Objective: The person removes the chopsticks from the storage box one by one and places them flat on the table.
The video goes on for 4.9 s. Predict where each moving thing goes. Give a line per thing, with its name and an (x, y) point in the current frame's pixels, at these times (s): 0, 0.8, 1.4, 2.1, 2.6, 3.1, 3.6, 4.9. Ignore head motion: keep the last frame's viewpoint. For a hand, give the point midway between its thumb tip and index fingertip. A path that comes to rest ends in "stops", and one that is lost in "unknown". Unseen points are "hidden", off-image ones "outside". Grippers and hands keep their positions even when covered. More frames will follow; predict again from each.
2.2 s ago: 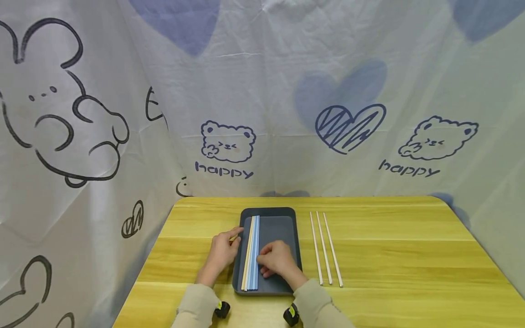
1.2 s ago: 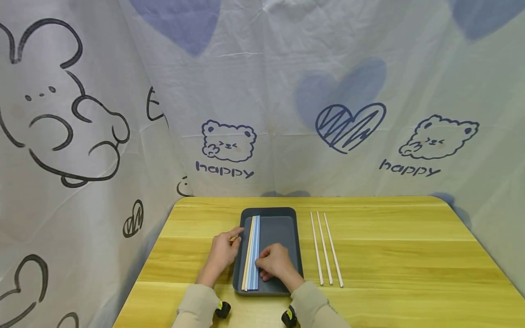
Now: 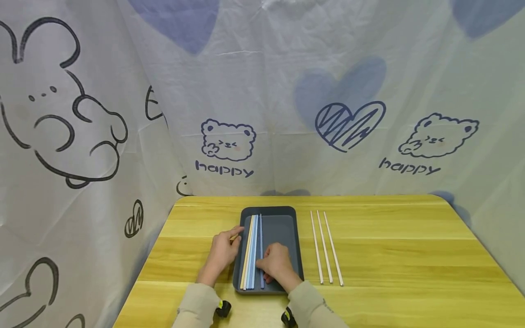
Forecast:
periwinkle blue chopstick: (262, 251) (267, 244) (276, 241) (287, 234) (299, 231) (313, 233) (325, 236) (341, 242)
right hand: (260, 259) (265, 254) (273, 247) (282, 240) (295, 238) (308, 238) (320, 240) (336, 247)

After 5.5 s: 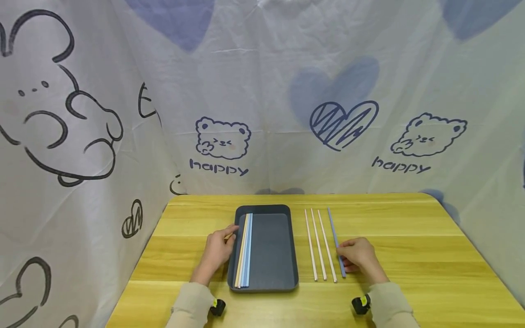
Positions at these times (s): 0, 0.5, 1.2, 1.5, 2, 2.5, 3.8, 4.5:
right hand: (333, 247) (332, 248) (331, 248) (330, 245) (314, 234) (300, 233) (268, 241) (256, 249)

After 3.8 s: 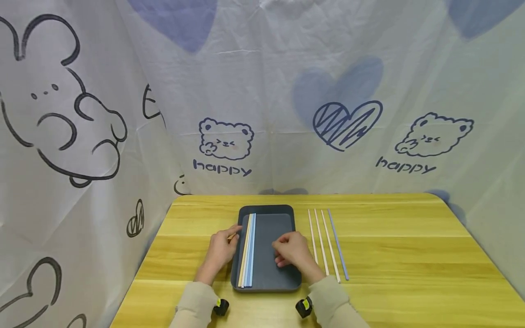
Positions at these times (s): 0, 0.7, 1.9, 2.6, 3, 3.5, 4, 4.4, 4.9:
light blue chopstick: (253, 250) (253, 250) (253, 250) (254, 249) (255, 249) (255, 249) (259, 248) (260, 245) (263, 241)
right hand: (271, 241) (259, 249) (252, 256) (253, 258) (254, 259) (255, 259) (255, 260) (258, 256) (260, 250)

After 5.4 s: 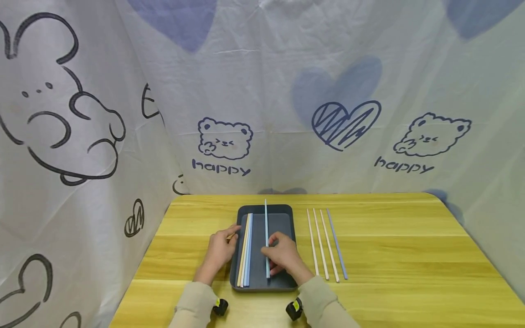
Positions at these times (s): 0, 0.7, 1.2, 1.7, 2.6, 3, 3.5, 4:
light blue chopstick: (267, 238) (286, 228) (299, 227) (312, 229) (332, 232) (339, 233) (343, 238) (344, 240)
right hand: (265, 245) (282, 235) (295, 233) (307, 234) (327, 237) (333, 238) (339, 241) (340, 242)

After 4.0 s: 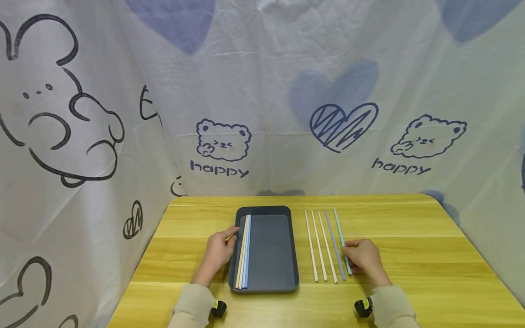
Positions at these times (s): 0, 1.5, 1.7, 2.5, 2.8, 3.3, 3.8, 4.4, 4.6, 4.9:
right hand: (338, 243) (320, 238) (315, 238) (295, 238) (291, 238) (288, 238) (285, 238) (276, 238) (272, 240) (266, 245)

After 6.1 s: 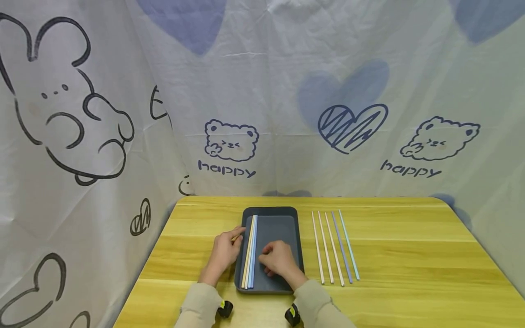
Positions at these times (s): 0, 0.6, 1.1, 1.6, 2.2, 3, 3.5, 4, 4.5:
periwinkle blue chopstick: (255, 251) (255, 251) (255, 251) (255, 251) (258, 252) (262, 251) (265, 249) (269, 246) (274, 242)
right hand: (259, 252) (256, 252) (256, 252) (255, 253) (256, 254) (258, 257) (261, 255) (265, 248) (271, 240)

